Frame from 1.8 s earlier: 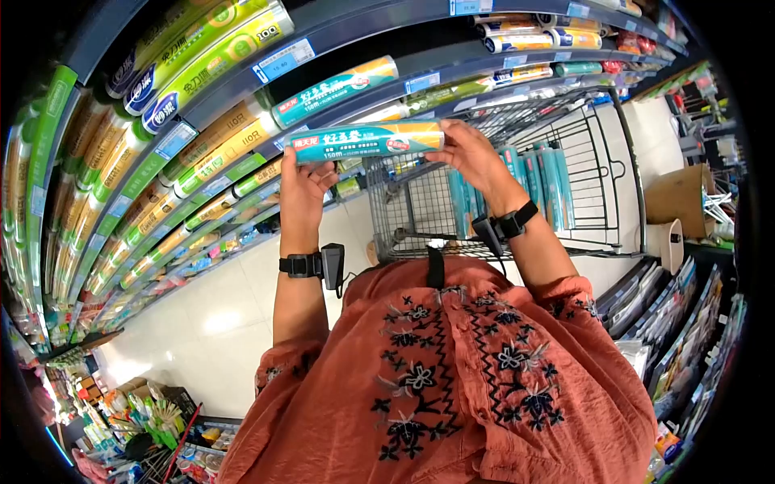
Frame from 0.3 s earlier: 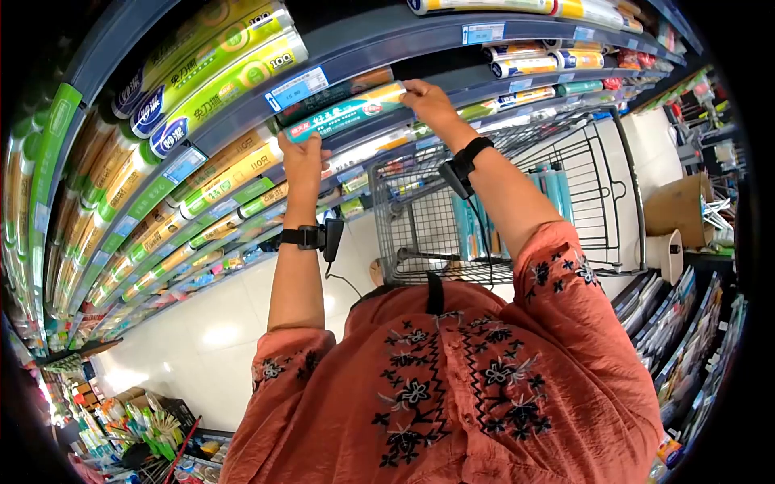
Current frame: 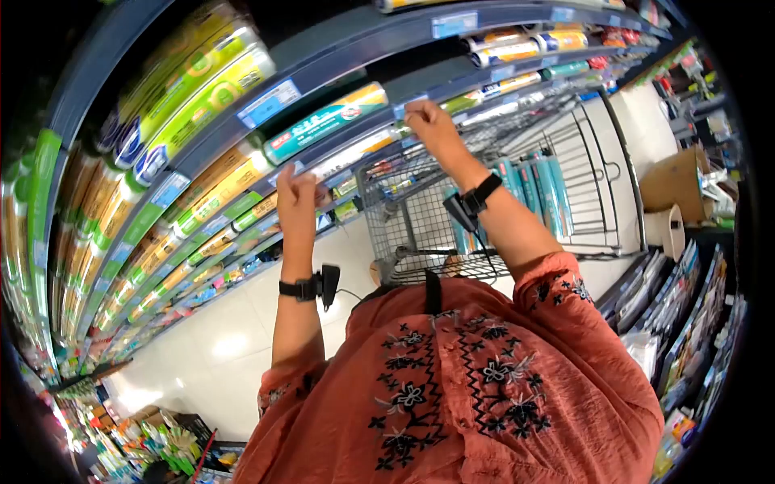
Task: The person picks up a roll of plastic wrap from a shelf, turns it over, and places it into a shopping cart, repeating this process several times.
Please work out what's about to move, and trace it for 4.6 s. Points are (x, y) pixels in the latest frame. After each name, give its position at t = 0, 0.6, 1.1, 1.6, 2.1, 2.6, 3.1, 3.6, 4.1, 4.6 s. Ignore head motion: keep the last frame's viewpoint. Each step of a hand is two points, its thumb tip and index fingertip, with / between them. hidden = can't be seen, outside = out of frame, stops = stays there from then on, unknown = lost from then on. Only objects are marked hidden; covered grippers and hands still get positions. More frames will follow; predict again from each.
teal and orange plastic wrap roll: hidden (551, 192) (547, 190) (545, 196) (475, 181) (391, 187) (372, 164) (367, 161) (352, 164) (344, 169)
left hand: (307, 177)/(294, 166) (387, 202)/(384, 199) (407, 215)/(403, 212) (404, 223)/(401, 220) (402, 178)/(410, 181) (312, 171)/(324, 160) (291, 184)/(307, 169) (288, 188)/(302, 174) (274, 195)/(284, 182) (258, 203)/(270, 185)
right hand: (404, 117)/(402, 109) (544, 206)/(553, 204) (550, 214)/(560, 207) (547, 210)/(548, 213) (511, 200)/(495, 193) (450, 170)/(427, 176) (456, 135)/(441, 135) (451, 127)/(433, 130) (435, 132)/(421, 131) (422, 138)/(414, 126)

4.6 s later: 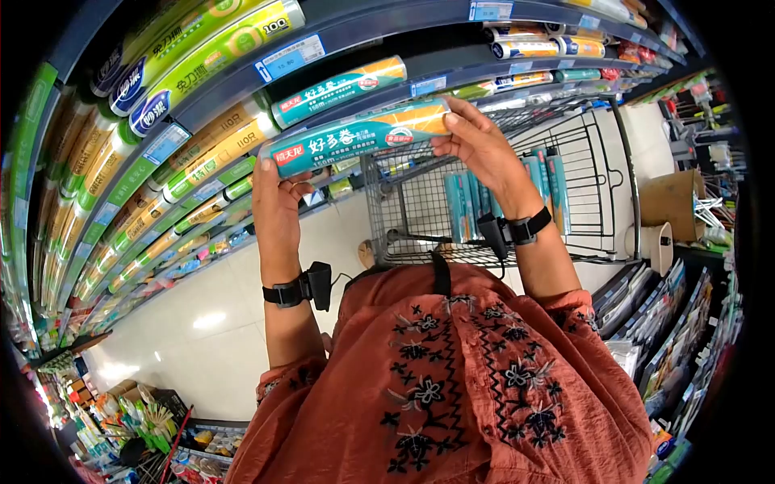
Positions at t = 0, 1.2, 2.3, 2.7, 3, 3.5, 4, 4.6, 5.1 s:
teal and orange plastic wrap roll: (358, 138) (347, 133) (338, 93) (329, 64) stops
teal and orange plastic wrap roll: hidden hidden hidden (546, 192) (546, 192) (546, 191) (547, 190) (532, 196) (467, 165)
left hand: (264, 163)/(278, 146) (266, 169)/(258, 136) (275, 135)/(272, 123) (342, 151)/(349, 151) (428, 177)/(425, 180) (512, 188)/(503, 190) (532, 195)/(519, 197) (540, 139)/(528, 139) (429, 132)/(417, 119)
right hand: (450, 114)/(437, 102) (428, 115)/(416, 84) (417, 72)/(410, 70) (453, 136)/(447, 137) (529, 190)/(527, 193) (556, 200)/(569, 203) (549, 206)/(554, 204) (560, 222)/(544, 217) (542, 190)/(521, 180)

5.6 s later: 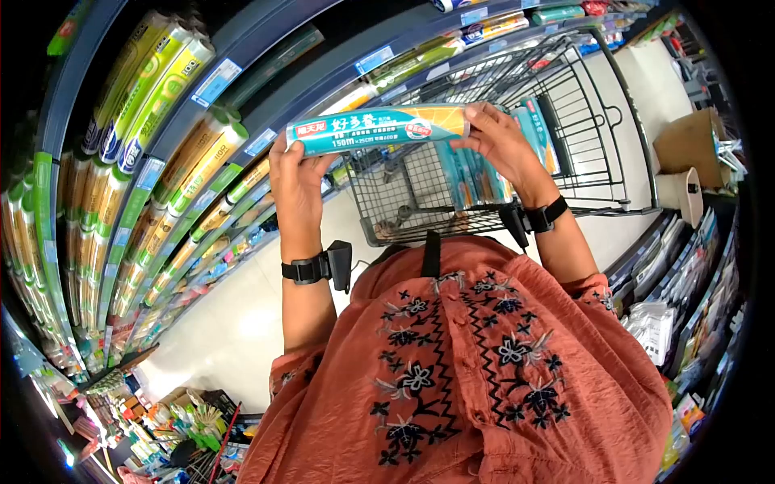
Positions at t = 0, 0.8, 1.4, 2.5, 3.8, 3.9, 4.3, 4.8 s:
teal and orange plastic wrap roll: (378, 128) (334, 143) (338, 132) (339, 128) (333, 136) (333, 137) (328, 144) (329, 145)
left hand: (296, 143)/(295, 127) (248, 179)/(252, 161) (249, 163)/(257, 150) (246, 152)/(264, 145) (240, 167)/(258, 166) (240, 170)/(258, 169) (231, 183)/(253, 176) (234, 185)/(248, 166)
right hand: (472, 108)/(462, 112) (425, 98)/(418, 104) (429, 87)/(422, 93) (423, 82)/(418, 89) (412, 80)/(409, 93) (411, 82)/(408, 96) (408, 89)/(404, 101) (408, 98)/(404, 96)

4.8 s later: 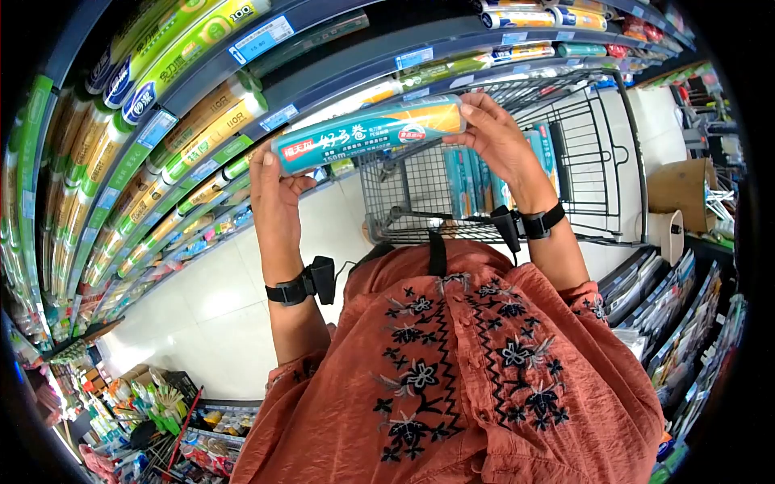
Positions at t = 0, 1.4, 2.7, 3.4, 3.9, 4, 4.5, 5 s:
teal and orange plastic wrap roll: (368, 133) (390, 133) (390, 135) (365, 93) (335, 51) (332, 51) (332, 50) (340, 35)
left hand: (264, 155)/(279, 138) (282, 135)/(308, 149) (280, 145)/(307, 139) (279, 119)/(288, 121) (279, 80)/(269, 86) (278, 76)/(266, 85) (311, 81)/(283, 67) (334, 49)/(319, 43)
right hand: (467, 105)/(456, 101) (480, 96)/(466, 130) (485, 106)/(465, 125) (444, 61)/(435, 81) (394, 20)/(398, 34) (386, 21)/(391, 33) (379, 34)/(381, 35) (491, 123)/(486, 123)

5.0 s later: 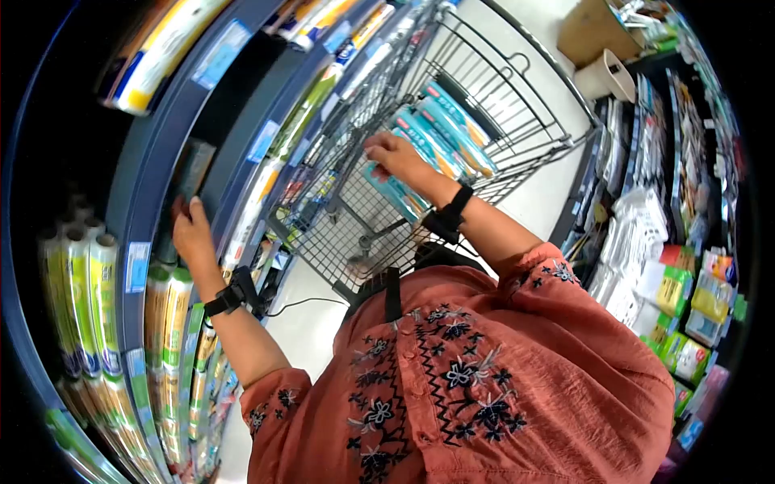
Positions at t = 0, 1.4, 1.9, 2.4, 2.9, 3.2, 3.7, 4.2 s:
teal and orange plastic wrap roll: (189, 181) (171, 194) stops
teal and orange plastic wrap roll: (458, 137) (469, 138) (410, 188) (314, 222) (281, 237) (275, 239) (268, 241) (261, 249)
left hand: (194, 199)/(182, 198) (315, 222)/(297, 213) (289, 205)/(284, 189) (227, 268)/(229, 243) (214, 292)/(217, 271) (215, 294)/(214, 276) (209, 298)/(209, 274) (214, 303)/(210, 275)
right hand: (368, 150)/(366, 149) (479, 143)/(471, 147) (464, 172)/(436, 172) (396, 153)/(373, 145) (364, 153)/(348, 148) (356, 153)/(342, 143) (352, 167)/(336, 145) (338, 159)/(328, 160)

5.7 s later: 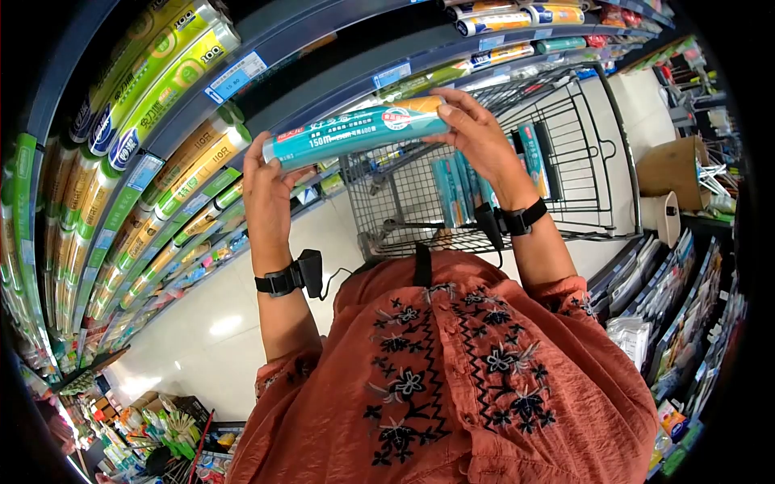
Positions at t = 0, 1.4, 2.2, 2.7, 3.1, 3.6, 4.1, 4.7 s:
teal and orange plastic wrap roll: (355, 131) (311, 88) (309, 90) (307, 83) stops
teal and orange plastic wrap roll: (534, 160) (534, 160) (534, 160) (534, 160) (536, 157) (529, 158) (533, 159) (489, 141)
left hand: (274, 162)/(274, 132) (260, 125)/(248, 116) (269, 133)/(248, 128) (326, 171)/(322, 166) (391, 165)/(383, 160) (407, 184)/(395, 180) (383, 177)/(377, 174) (305, 87)/(284, 75)
right hand: (445, 106)/(432, 94) (364, 59)/(367, 53) (371, 69)/(375, 55) (499, 160)/(503, 157) (535, 175)/(546, 176) (528, 187)/(539, 181) (539, 161)/(536, 172) (536, 171)/(527, 163)

